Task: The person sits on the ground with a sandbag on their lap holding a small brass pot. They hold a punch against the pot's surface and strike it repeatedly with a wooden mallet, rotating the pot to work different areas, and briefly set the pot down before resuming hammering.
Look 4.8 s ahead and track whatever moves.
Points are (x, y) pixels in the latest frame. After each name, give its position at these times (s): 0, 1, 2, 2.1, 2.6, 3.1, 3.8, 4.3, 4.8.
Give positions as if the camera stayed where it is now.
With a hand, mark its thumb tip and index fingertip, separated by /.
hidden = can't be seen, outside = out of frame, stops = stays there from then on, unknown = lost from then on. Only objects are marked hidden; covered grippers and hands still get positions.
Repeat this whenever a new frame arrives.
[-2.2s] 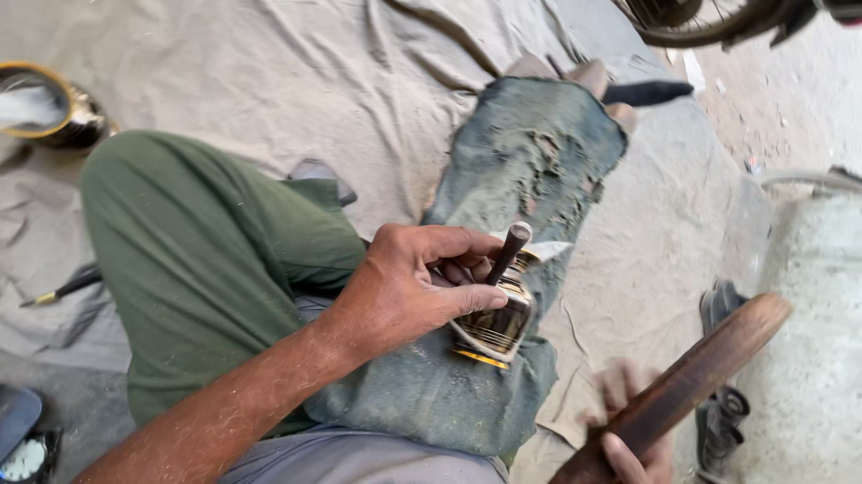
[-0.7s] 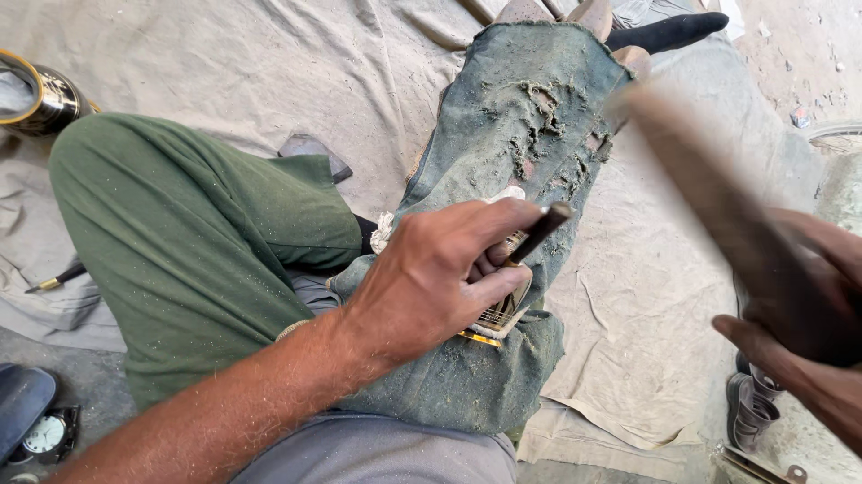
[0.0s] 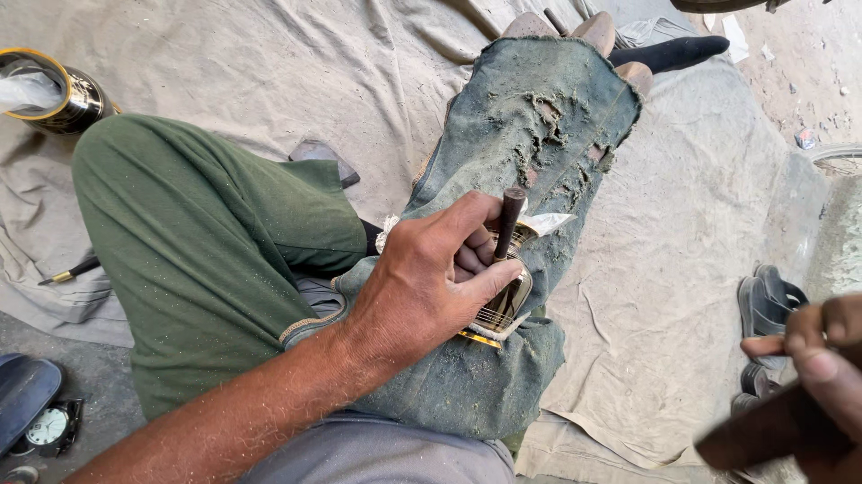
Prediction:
dark metal punch: (508, 226) (584, 289) (563, 346) (562, 354) (584, 303) (575, 331) (543, 249) (484, 223) (473, 237)
wooden mallet stick: (781, 423) (801, 369) outside (656, 467) (738, 445) (709, 452) (808, 255) (705, 113) (611, 209)
left hand: (518, 273)/(505, 224) (551, 280)/(586, 278) (556, 330)/(570, 348) (551, 342)/(563, 357) (540, 318)/(606, 304) (553, 316)/(569, 325) (518, 287)/(546, 244) (495, 265)/(484, 220) (488, 269)/(471, 231)
right hand: (761, 345)/(786, 345) (673, 410)/(701, 397) (599, 441)/(612, 456) (598, 443)/(607, 453) (608, 418)/(641, 408) (603, 436)/(637, 414) (696, 351)/(729, 267) (672, 238)/(659, 167) (662, 226)/(640, 165)

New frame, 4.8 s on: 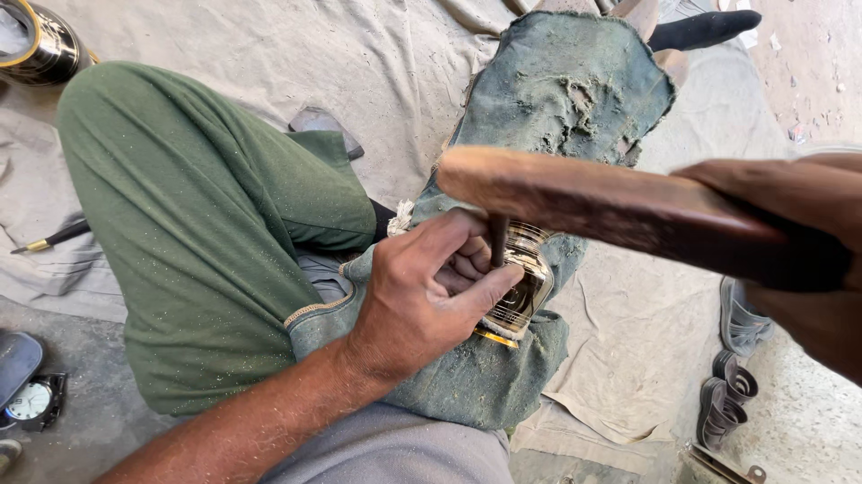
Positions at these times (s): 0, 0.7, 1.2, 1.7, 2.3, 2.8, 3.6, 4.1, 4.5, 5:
dark metal punch: (498, 239) (594, 241) (620, 307) (618, 330) (598, 247) (539, 225) (508, 220) (541, 222) (572, 228) (618, 276)
wooden mallet stick: (640, 215) (857, 268) (688, 388) (716, 435) (704, 279) (663, 204) (758, 99) (767, 128) (683, 208) (752, 317)
left hand: (512, 274)/(497, 232) (570, 282)/(605, 231) (576, 307)/(647, 303) (601, 297)/(639, 329) (569, 281)/(607, 238) (542, 271)/(535, 221) (539, 254)/(504, 231) (556, 267)/(539, 224) (566, 276)/(565, 224) (582, 297)/(616, 274)
right hand: (693, 238)/(676, 171) (723, 302)/(757, 315) (606, 407)/(624, 412) (605, 398)/(614, 414) (696, 337)/(737, 292) (722, 264)/(740, 215) (752, 248)/(761, 197) (749, 238)/(744, 189) (733, 271)/(734, 231) (683, 376)/(714, 349)

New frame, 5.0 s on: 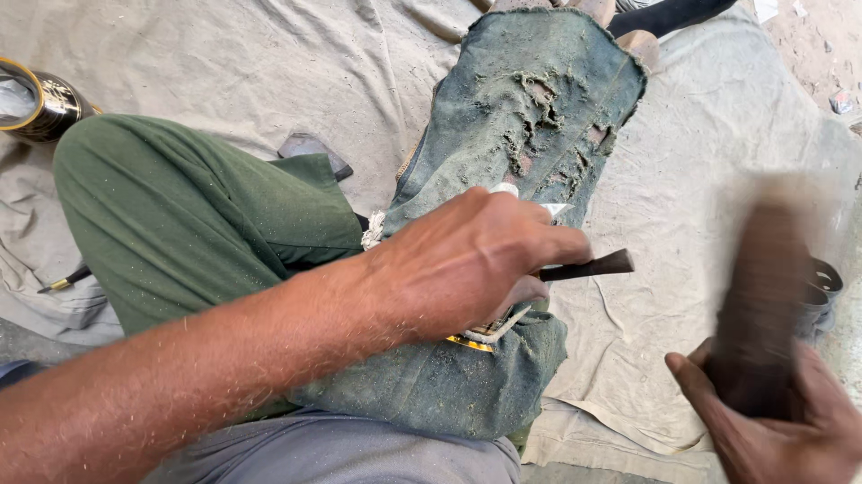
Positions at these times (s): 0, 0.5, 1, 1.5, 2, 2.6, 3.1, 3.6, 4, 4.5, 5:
dark metal punch: (586, 268) (584, 318) (576, 253) (465, 243) (510, 236) (535, 244) (593, 283) (593, 335) (587, 309) (585, 359) (524, 215)
wooden mallet stick: (761, 302) (729, 413) (722, 413) (761, 226) (820, 113) (701, 249) (702, 318) (679, 394) (680, 366) (672, 414) (754, 408)
left hand: (551, 293)/(585, 265) (537, 319)/(583, 310) (561, 288)/(608, 255) (503, 273)/(462, 252) (523, 278)/(508, 230) (529, 286)/(528, 238) (551, 297)/(585, 275) (565, 316)/(544, 325) (546, 311)/(581, 300) (570, 337)/(541, 343) (524, 260)/(547, 197)
right hand: (691, 372)/(722, 340) (615, 392)/(638, 392) (601, 383)/(629, 379) (761, 322)/(811, 255) (787, 260)/(799, 218) (761, 286)/(775, 246) (697, 392)/(721, 367) (600, 406)/(626, 395) (637, 405)/(659, 397) (627, 406)/(661, 408) (630, 376)/(667, 378)

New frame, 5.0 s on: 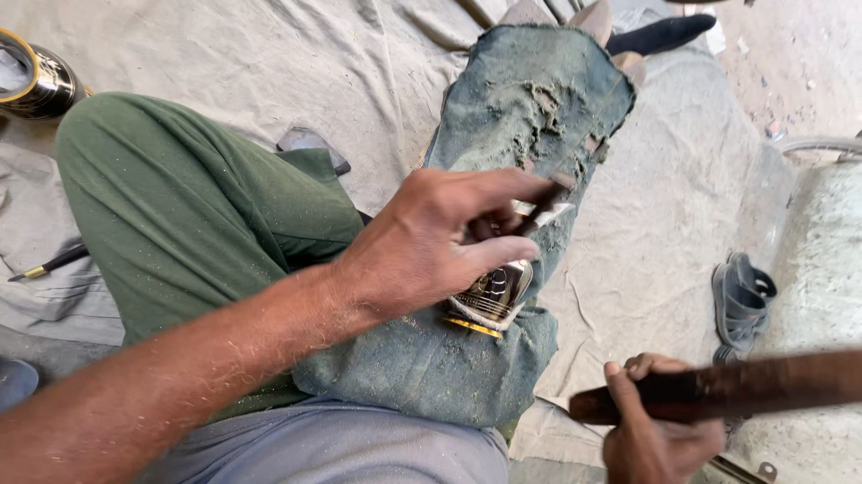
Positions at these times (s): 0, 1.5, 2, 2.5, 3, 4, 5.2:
dark metal punch: (539, 211) (553, 219) (584, 262) (577, 269) (567, 258) (468, 200) (457, 218)
wooden mallet stick: (721, 390) (822, 357) (736, 367) (735, 359) (818, 361) (623, 81) (681, 80)
left hand: (537, 252)/(561, 195) (536, 261)/(561, 203) (538, 297)/(627, 251) (542, 298)/(597, 270) (537, 291)/(590, 256) (491, 238)/(475, 203) (486, 247)/(461, 234)
right hand: (614, 365)/(646, 366) (736, 325)/(775, 282) (653, 405)/(695, 389) (684, 403)/(719, 386) (689, 387)/(739, 354) (656, 163)/(685, 99) (691, 180)/(703, 113)

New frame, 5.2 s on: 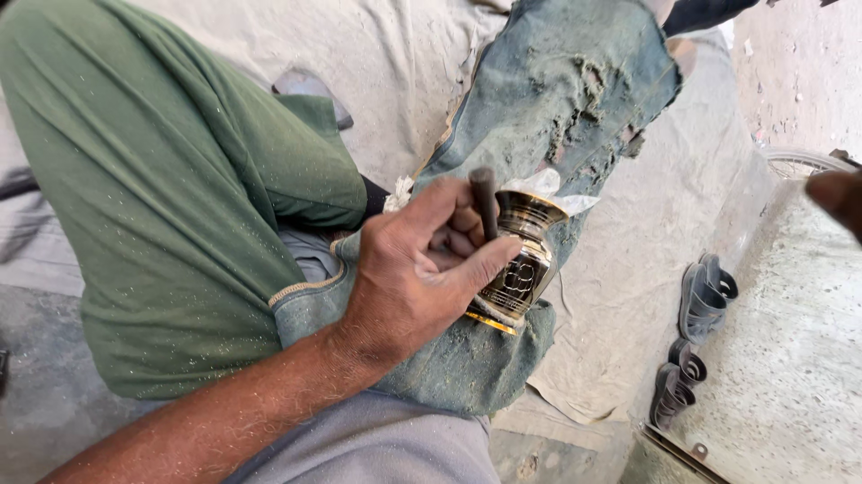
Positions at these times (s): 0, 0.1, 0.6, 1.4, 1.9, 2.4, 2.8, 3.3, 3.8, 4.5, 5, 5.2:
dark metal punch: (485, 207) (479, 209) (470, 220) (504, 231) (589, 206) (605, 229) (609, 247) (593, 226) (553, 220) (522, 243) (488, 245) (454, 223)
wooden mallet stick: (744, 84) (749, 85) outside (571, 279) (616, 313) (655, 288) (689, 254) (753, 196) (703, 161) outside (572, 278) (570, 286)
small black and gold brass pot: (515, 269) (515, 269) (515, 269) (524, 271) (600, 298) (600, 298) (600, 298) (600, 298) (600, 298) (600, 298) (530, 274) (517, 271)
left hand: (513, 243)/(486, 226) (511, 249)/(483, 232) (510, 250)/(477, 239) (494, 272)/(500, 221) (571, 249)/(594, 191) (571, 263)/(622, 205) (572, 280)/(627, 236) (566, 265)/(600, 209) (548, 268)/(549, 212) (529, 273)/(520, 243) (476, 277)/(485, 228) (450, 263)/(455, 210)
right hand: (731, 195)/(757, 125) (729, 206)/(752, 134) (732, 195)/(750, 117) (525, 318)/(532, 283) (568, 346)/(592, 301) (585, 332)/(611, 304) (617, 311)/(643, 287) (656, 293)/(674, 251) (690, 266)/(706, 220) (726, 267)/(770, 209) (518, 331)/(535, 278) (502, 339)/(525, 279)

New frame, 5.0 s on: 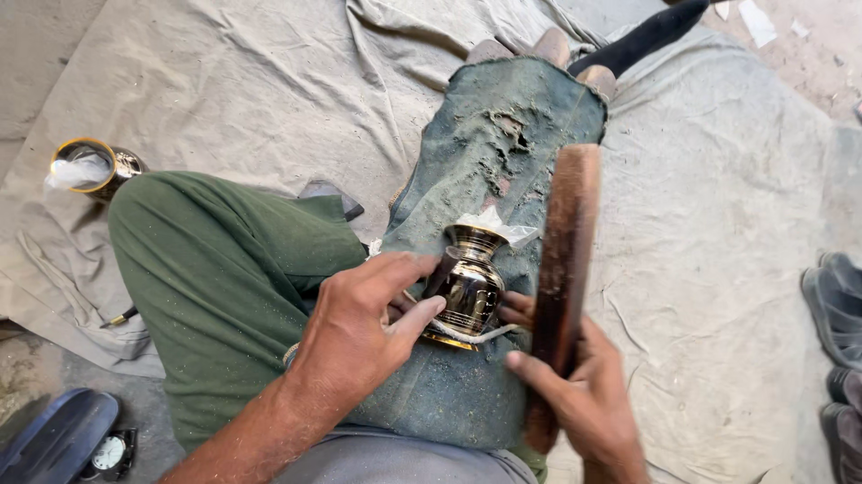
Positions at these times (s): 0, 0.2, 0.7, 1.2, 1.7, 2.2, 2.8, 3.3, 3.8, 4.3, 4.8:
dark metal punch: (439, 274) (419, 263) (458, 224) (469, 225) (518, 223) (553, 241) (574, 283) (579, 267) (431, 242) (422, 278) hidden
wooden mallet stick: (562, 296) (554, 302) (644, 210) (665, 104) (723, 131) (696, 257) (715, 336) (639, 391) hidden hidden hidden
white rope loop: (461, 336) (461, 336) (461, 336) (461, 336) (461, 336) (461, 336) (461, 336) (461, 336) (461, 336) (443, 326) (405, 345)
left hand: (434, 304)/(434, 260) (422, 298)/(419, 252) (484, 256)/(461, 239) (495, 255)/(461, 243) (519, 261)/(511, 223) (537, 277)/(542, 243) (535, 281)/(559, 280) (534, 311)/(576, 279) (426, 266)/(425, 237) (404, 301)/(414, 280) (438, 415)/(452, 405)
right hand: (515, 358)/(530, 304) (490, 365)/(513, 305) (600, 314)/(625, 272) (708, 208)/(719, 127) (728, 243)/(726, 199) (693, 313)/(709, 252) (621, 366)/(640, 351) (565, 412)/(591, 390) (519, 374)/(529, 317) (521, 329)/(537, 291) (436, 301)/(506, 244)

